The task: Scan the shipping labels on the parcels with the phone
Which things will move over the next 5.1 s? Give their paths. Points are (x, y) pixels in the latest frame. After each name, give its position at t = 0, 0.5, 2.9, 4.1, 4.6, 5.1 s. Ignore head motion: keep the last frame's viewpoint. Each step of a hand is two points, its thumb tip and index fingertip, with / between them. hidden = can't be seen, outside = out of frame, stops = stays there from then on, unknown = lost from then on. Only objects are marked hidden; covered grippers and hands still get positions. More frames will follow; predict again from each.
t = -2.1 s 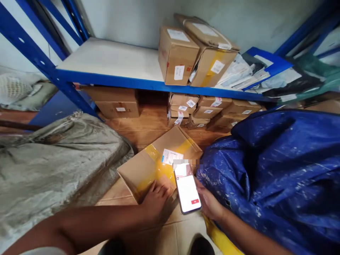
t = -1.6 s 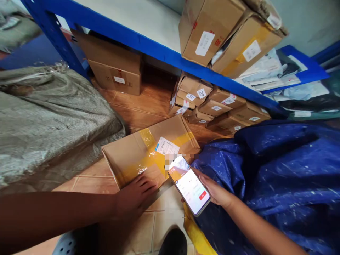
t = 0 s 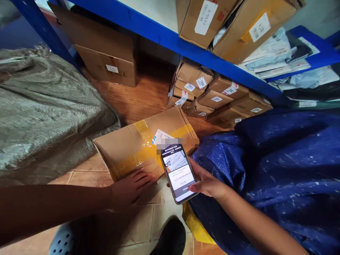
smartphone: (179, 174) (174, 175) (157, 203) (158, 198) (156, 200) (162, 188)
left hand: (140, 197)/(156, 181) (141, 198)/(155, 182) (144, 199)/(151, 194) (142, 199)/(151, 192) unknown
right hand: (191, 190)/(177, 160) (177, 187)/(176, 165) (164, 232)/(156, 186) (165, 226)/(157, 187) (164, 228)/(156, 188) (164, 216)/(163, 182)

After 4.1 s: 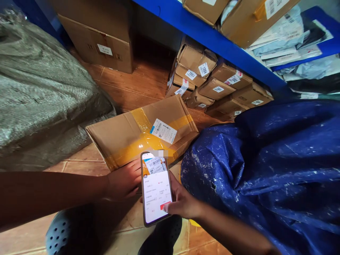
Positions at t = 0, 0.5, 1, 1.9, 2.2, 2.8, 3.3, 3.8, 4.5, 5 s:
smartphone: (157, 187) (155, 188) (160, 177) (156, 180) (156, 180) (156, 180) (159, 176) (159, 175) (144, 228) (152, 191)
right hand: (164, 214)/(156, 176) (163, 215)/(155, 177) (163, 204)/(162, 171) (162, 206)/(158, 170) (161, 206)/(158, 172) (162, 206)/(158, 173) (162, 201)/(161, 171) (162, 199)/(162, 170) (151, 229)/(142, 217) (148, 196)/(150, 188)

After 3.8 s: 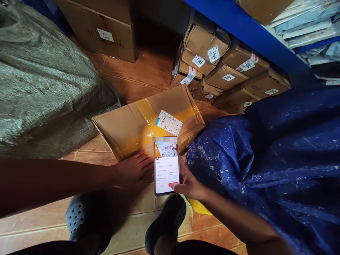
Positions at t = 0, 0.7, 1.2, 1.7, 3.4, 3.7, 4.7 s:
smartphone: (167, 166) (152, 214) (158, 180) (158, 181) (158, 181) (158, 181) (161, 169)
flat cardboard box with yellow tape: (148, 126) (148, 128) (153, 127) (156, 130) (162, 65) (159, 45) hidden
left hand: (148, 177)/(155, 168) (144, 178)/(159, 165) (135, 141)/(141, 125) (121, 126)/(114, 108) (140, 55)/(144, 72) (128, 75)/(130, 79) (146, 71)/(138, 57)
right hand: (169, 189)/(168, 161) (158, 214)/(149, 203) (154, 185)/(155, 178) (186, 138)/(176, 136) (148, 107)/(146, 70) (146, 65)/(152, 26) (163, 180)/(160, 169)

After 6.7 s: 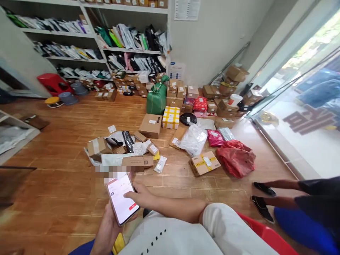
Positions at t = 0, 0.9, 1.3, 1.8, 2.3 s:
smartphone: (122, 197) (80, 236) (85, 236) (83, 233) (85, 225)
left hand: (111, 197)/(118, 188) (109, 201)/(124, 187) (113, 207)/(122, 186) (114, 207)/(123, 184) (110, 223)/(121, 183)
right hand: (123, 197)/(123, 191) (128, 204)/(123, 194) (131, 205)/(124, 194) (124, 213)/(125, 187) (130, 204)/(125, 185)

